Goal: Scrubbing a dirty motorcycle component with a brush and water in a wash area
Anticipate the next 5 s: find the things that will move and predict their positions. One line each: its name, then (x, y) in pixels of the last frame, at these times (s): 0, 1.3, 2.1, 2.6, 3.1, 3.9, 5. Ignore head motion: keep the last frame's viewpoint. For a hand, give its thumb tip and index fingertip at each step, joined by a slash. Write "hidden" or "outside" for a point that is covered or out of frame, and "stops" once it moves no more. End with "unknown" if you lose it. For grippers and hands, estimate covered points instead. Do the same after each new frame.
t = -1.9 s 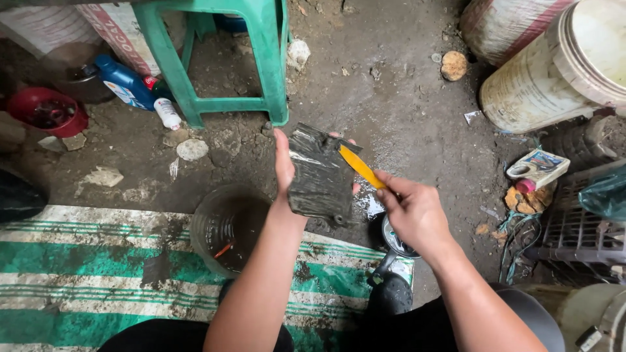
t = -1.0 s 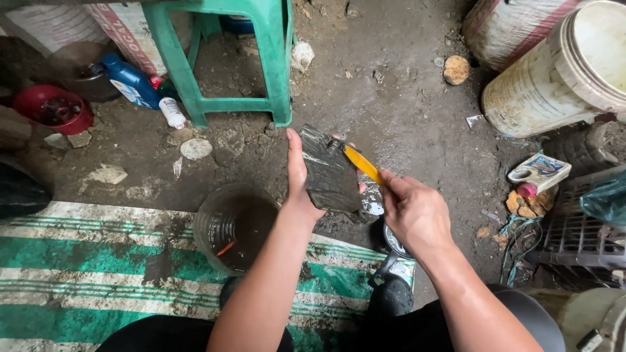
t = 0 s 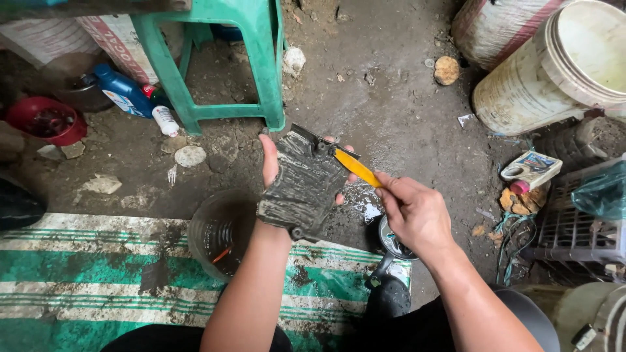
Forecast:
grimy motorcycle sprocket cover: (304, 184) (300, 190) (299, 188) (302, 182) (300, 181) (306, 182) (262, 161)
yellow-handled scrub brush: (360, 169) (359, 175) (355, 178) (349, 175) (343, 172) (348, 169) (338, 178)
left hand: (266, 133)/(332, 137) (259, 131)/(338, 140) (277, 127)/(338, 140) (257, 138)/(329, 132) (247, 136)/(321, 128) (252, 138)/(327, 129) (222, 134)/(259, 125)
right hand: (381, 194)/(372, 179) (378, 198)/(373, 184) (373, 200)/(366, 187) (365, 192)/(362, 179) (357, 189)/(356, 179) (361, 190)/(360, 178) (346, 198)/(342, 184)

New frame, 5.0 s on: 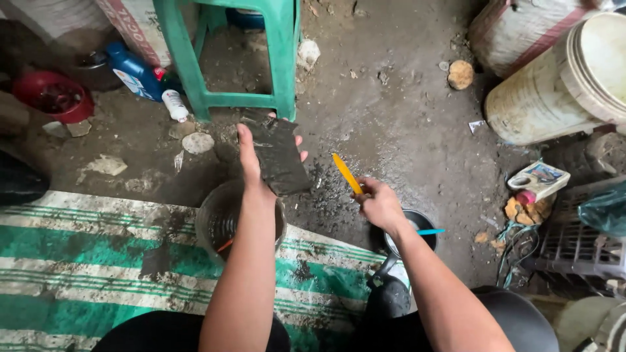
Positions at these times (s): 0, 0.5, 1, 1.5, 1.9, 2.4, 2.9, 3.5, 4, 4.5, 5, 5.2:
grimy motorcycle sprocket cover: (277, 154) (272, 168) (287, 188) (280, 192) (285, 215) (294, 219) (296, 206) (306, 202) (298, 205) (316, 204) (291, 194) (308, 157)
yellow-handled scrub brush: (348, 176) (399, 118) (360, 144) (376, 208) (362, 249) (352, 242) (347, 237) (350, 245) (354, 240) (345, 241) (347, 239) (363, 224)
left hand: (240, 123)/(275, 117) (237, 139)/(268, 141) (241, 169)/(286, 133) (247, 182)/(281, 134) (254, 239)/(309, 174) (262, 260)/(324, 195) (290, 242)/(328, 172) (309, 226)/(337, 164) (289, 233)/(325, 174) (315, 233)/(341, 172) (290, 200)/(308, 149) (331, 174)/(322, 121)
right hand: (355, 197)/(352, 182) (385, 133)/(395, 126) (358, 149)/(360, 141) (401, 243)/(390, 218) (393, 277)/(384, 252) (385, 271)/(376, 246) (376, 266)/(370, 243) (373, 269)/(365, 252) (378, 265)/(373, 245) (369, 265)/(364, 244) (370, 263)/(368, 248) (383, 252)/(381, 239)

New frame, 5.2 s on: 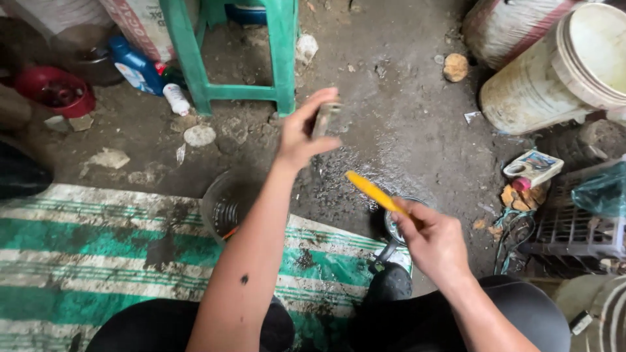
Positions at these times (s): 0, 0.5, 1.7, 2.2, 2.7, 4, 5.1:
grimy motorcycle sprocket cover: (322, 130) (306, 128) (352, 133) (330, 116) (312, 116) (342, 134) (348, 134)
yellow-handled scrub brush: (376, 194) (395, 200) (372, 192) (373, 194) (372, 192) (369, 197) (368, 198)
left hand: (344, 146)/(335, 96) (324, 128)/(304, 109) (356, 155)/(386, 93) (342, 106)/(331, 71) (318, 90)/(313, 82) (345, 149)/(363, 94) (355, 154)/(370, 99)
right hand: (396, 218)/(393, 207) (421, 225)/(415, 207) (397, 218)/(394, 195) (397, 221)/(395, 195) (397, 217)/(395, 193) (392, 219)/(389, 204) (392, 220)/(387, 200)

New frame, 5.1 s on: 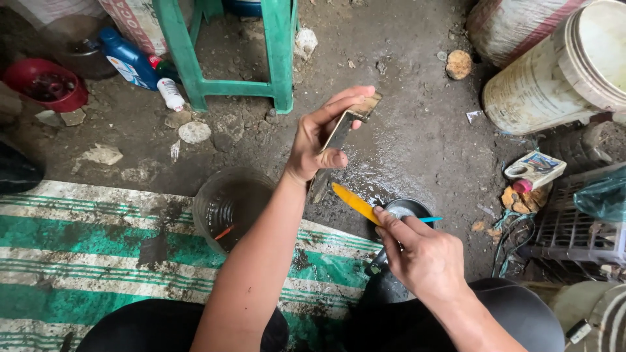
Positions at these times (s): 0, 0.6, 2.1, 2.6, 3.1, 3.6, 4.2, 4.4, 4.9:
grimy motorcycle sprocket cover: (335, 140) (336, 137) (342, 135) (340, 136) (328, 138) (316, 144) (322, 150) (318, 153) (326, 156)
yellow-handled scrub brush: (359, 204) (374, 199) (355, 201) (350, 204) (362, 202) (341, 207) (337, 212) (335, 214) (347, 207)
left hand: (343, 161)/(359, 103) (351, 157)/(363, 98) (363, 152)/(368, 107) (360, 155)/(363, 108) (341, 145)/(345, 104) (318, 136)/(327, 98) (329, 147)/(334, 116) (325, 140)/(329, 112) (329, 149)/(337, 118)
right hand: (383, 228)/(379, 207) (392, 222)/(389, 206) (374, 222)/(368, 208) (371, 225)/(365, 212) (380, 223)/(375, 207) (359, 230)/(354, 215) (360, 233)/(354, 220) (361, 234)/(353, 224) (364, 226)/(357, 211)

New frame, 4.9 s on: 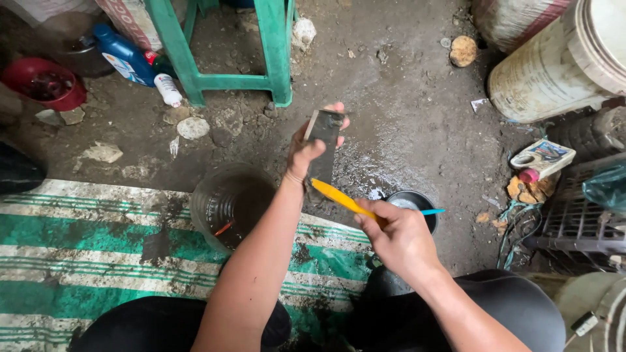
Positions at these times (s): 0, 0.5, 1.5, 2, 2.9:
grimy motorcycle sprocket cover: (323, 150) (314, 153) (321, 161) (335, 164) (336, 169)
yellow-handled scrub brush: (344, 200) (341, 202) (368, 204) (360, 200) (357, 200)
left hand: (325, 142)/(333, 110) (285, 135)/(321, 100) (300, 116)/(348, 110) (319, 123)/(366, 121) (334, 124)/(379, 153)
right hand: (362, 220)/(355, 205) (360, 225)/(356, 209) (389, 224)/(382, 212) (380, 220)/(375, 207) (380, 220)/(374, 207)

